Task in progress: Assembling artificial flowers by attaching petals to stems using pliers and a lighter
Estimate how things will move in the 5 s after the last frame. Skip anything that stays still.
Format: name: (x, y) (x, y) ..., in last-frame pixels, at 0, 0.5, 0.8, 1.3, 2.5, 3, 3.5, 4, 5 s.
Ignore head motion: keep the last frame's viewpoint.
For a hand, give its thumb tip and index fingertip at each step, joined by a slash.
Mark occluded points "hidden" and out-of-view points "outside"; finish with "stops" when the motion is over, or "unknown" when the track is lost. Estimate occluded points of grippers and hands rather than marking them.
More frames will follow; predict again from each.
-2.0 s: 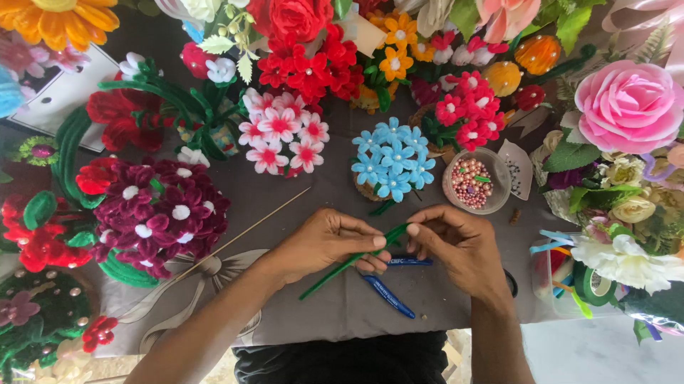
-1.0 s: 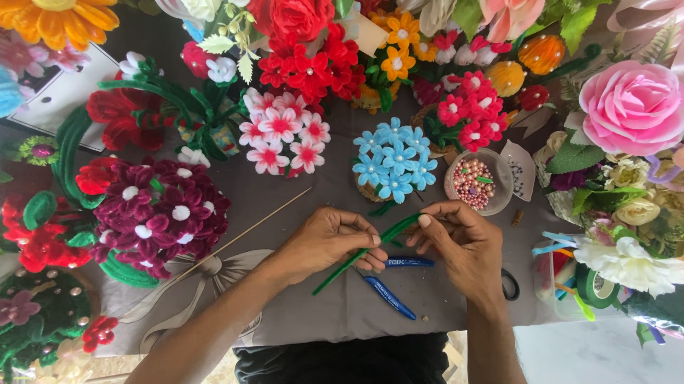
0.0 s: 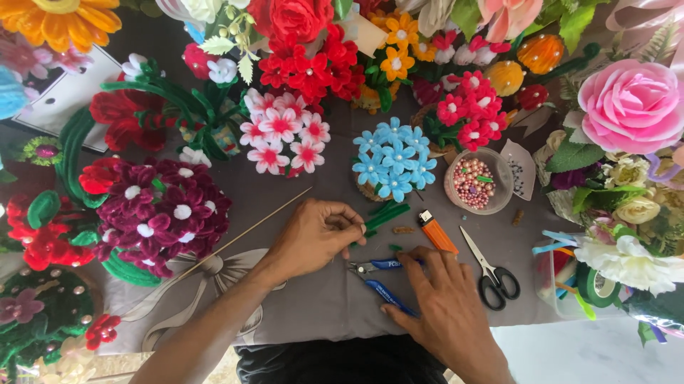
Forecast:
green pipe cleaner stem: (366, 227) (375, 227) (376, 228) (376, 233) (346, 241) (353, 248) (358, 252) (370, 254) (365, 255)
blue-handled cutting pliers: (385, 279) (412, 272) (412, 269) (416, 270) (386, 273) (390, 278) stops
short green pipe cleaner piece: hidden hidden hidden (399, 222) (399, 222) (387, 218) (403, 218) (386, 234) (378, 237)
left hand: (363, 227)/(365, 236) (372, 230)/(373, 234) (378, 233)/(378, 237) (378, 235)/(379, 240) (365, 224)/(379, 215) (369, 226)/(374, 216) (372, 231)/(374, 221) (381, 233)/(382, 224) (387, 236)/(387, 224)
right hand: (384, 309)/(399, 258) (412, 288)/(413, 258) (410, 278)/(408, 258) (414, 277)/(407, 268) (380, 293)/(398, 248) (389, 243)/(390, 242) (409, 228)/(405, 221) (392, 229)/(391, 229) (392, 232)/(397, 216)

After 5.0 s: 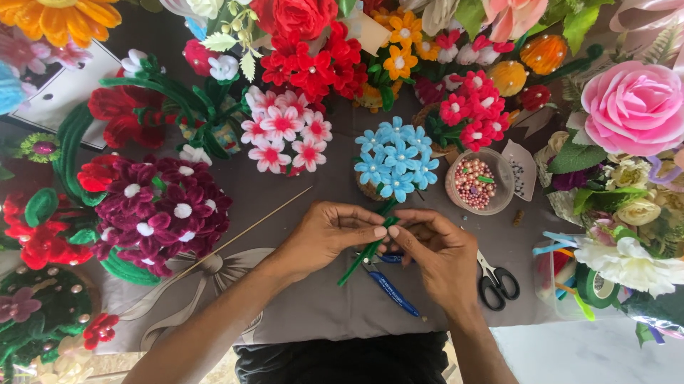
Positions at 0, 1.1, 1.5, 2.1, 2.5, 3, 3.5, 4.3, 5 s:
green pipe cleaner stem: (366, 254) (359, 250) (358, 250) (358, 257) (390, 232) (380, 233) (384, 233) (387, 241) (383, 231)
short green pipe cleaner piece: (379, 237) (374, 239) (373, 239) (374, 249) (393, 231) (396, 228) (401, 228) (402, 229) (395, 224)
left hand: (388, 235)/(388, 224) (387, 233)/(388, 220) (387, 232)/(388, 219) (387, 243)/(388, 216) (386, 249)/(388, 230) (388, 238)/(394, 224) (386, 238)/(394, 230) (385, 241)/(390, 240) (372, 239)/(373, 235)
right hand: (392, 231)/(398, 215) (391, 229)/(395, 217) (391, 230)/(393, 218) (397, 234)/(395, 223) (410, 222)/(407, 218) (416, 218)/(413, 218) (424, 217)/(418, 217) (427, 213)/(423, 213) (419, 215)/(415, 210)

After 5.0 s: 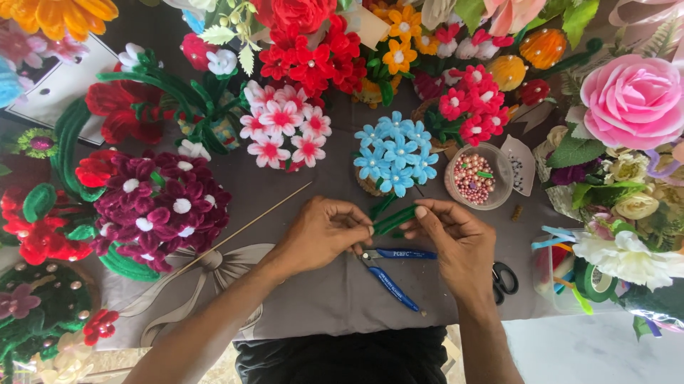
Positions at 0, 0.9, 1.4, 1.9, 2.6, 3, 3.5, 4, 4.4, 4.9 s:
green pipe cleaner stem: (383, 226) (359, 234) (370, 235) (371, 234) (372, 235) (357, 251) (355, 246) (362, 244) stops
blue-handled cutting pliers: (392, 271) (404, 279) (414, 267) (413, 265) (415, 267) (413, 270) (411, 258) (395, 272) stops
left hand: (371, 235)/(373, 230) (362, 229)/(364, 234) (373, 236)/(375, 241) (373, 237)/(374, 243) (373, 239)/(374, 244) (377, 241)/(376, 249) (373, 234)/(373, 239) (375, 235)/(375, 242) (366, 233)/(368, 238) (369, 237)/(368, 244)
right hand: (418, 211)/(415, 205) (402, 301)/(412, 259) (413, 274)/(410, 254) (410, 272)/(404, 261) (410, 277)/(408, 271) (407, 276)/(418, 284) (407, 271)/(422, 250) (389, 287)/(412, 253) (507, 292)/(522, 287) (594, 289)/(599, 287)

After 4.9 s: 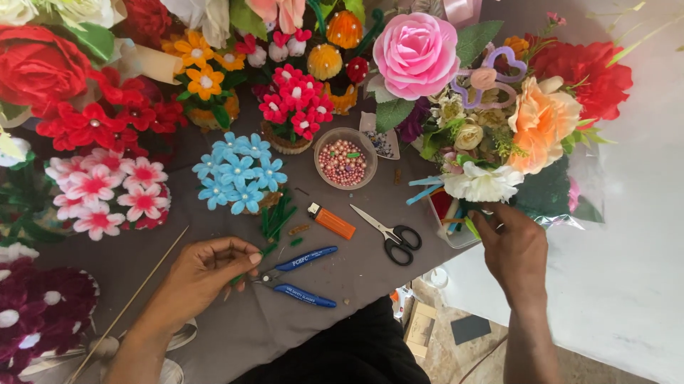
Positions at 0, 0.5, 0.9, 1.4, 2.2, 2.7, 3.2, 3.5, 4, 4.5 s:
green pipe cleaner stem: (254, 262) (253, 264) (253, 264) (267, 280) (330, 216) (329, 213) (331, 218) (297, 261) (275, 267) (271, 263)
left hand: (258, 256)/(262, 262) (258, 255)/(263, 260) (257, 255)/(263, 260) (273, 264)/(284, 261) (260, 254)/(256, 238) (259, 242)/(255, 241) (258, 243)/(255, 241) (279, 271)/(285, 259) (264, 273)/(277, 276) (261, 274)/(274, 277)
right hand: (474, 216)/(479, 212) (481, 206)/(491, 219) (472, 213)/(495, 251) (357, 279)/(355, 263) (347, 221)/(346, 211) (346, 218)/(340, 208) (352, 220)/(344, 210) (321, 261)/(310, 243) (304, 257)/(298, 244) (320, 235)/(331, 213)

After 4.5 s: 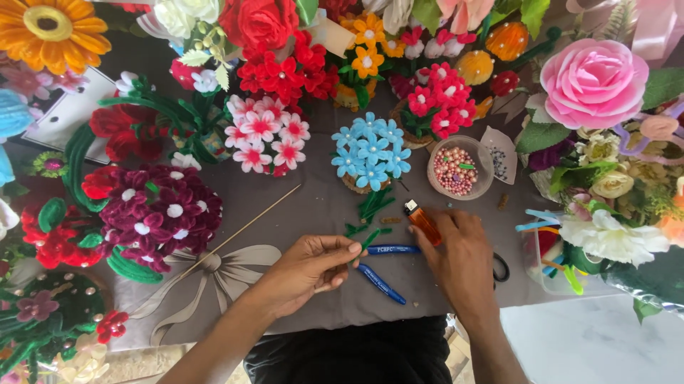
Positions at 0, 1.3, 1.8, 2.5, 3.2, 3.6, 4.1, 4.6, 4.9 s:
green pipe cleaner stem: (369, 240) (403, 242) (402, 225) (413, 215) (401, 213) (401, 214) (402, 217) (402, 216) (409, 212)
orange lighter: (422, 223) (453, 236) (428, 260) (433, 231) (424, 223) stops
left hand: (359, 246)/(366, 254) (391, 238)/(404, 245) (403, 236)/(407, 236) (410, 223)/(409, 223) (403, 218)/(404, 212) (404, 219)/(405, 211) (406, 221)/(407, 215) (406, 221)/(406, 214) (402, 217)/(406, 216)
right hand: (414, 230)/(430, 213) (425, 231)/(421, 232) (400, 254)/(404, 255) (442, 210)/(428, 247) (428, 204)/(426, 240) stops

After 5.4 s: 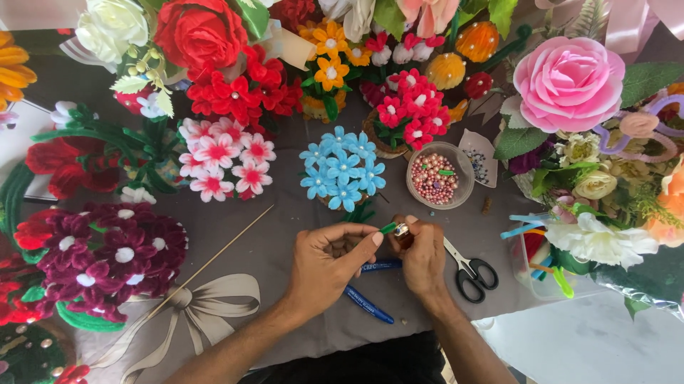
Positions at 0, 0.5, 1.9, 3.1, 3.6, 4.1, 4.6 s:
green pipe cleaner stem: (386, 229) (387, 230) (385, 232) (383, 227) (384, 228) (384, 231) (335, 238)
orange lighter: (403, 236) (403, 237) (406, 233) (403, 232) (405, 232) (406, 232) (416, 230)
left hand: (379, 237)/(382, 236) (379, 238)/(384, 238) (377, 238)/(382, 240) (373, 241)/(372, 230) (375, 243)/(373, 233) (377, 245)/(375, 235) (339, 255)/(337, 245)
right hand: (409, 219)/(402, 247) (410, 218)/(402, 250) (415, 216)/(404, 247) (413, 217)/(404, 247) (413, 214)/(402, 247) (415, 214)/(403, 247) (434, 210)/(396, 228)

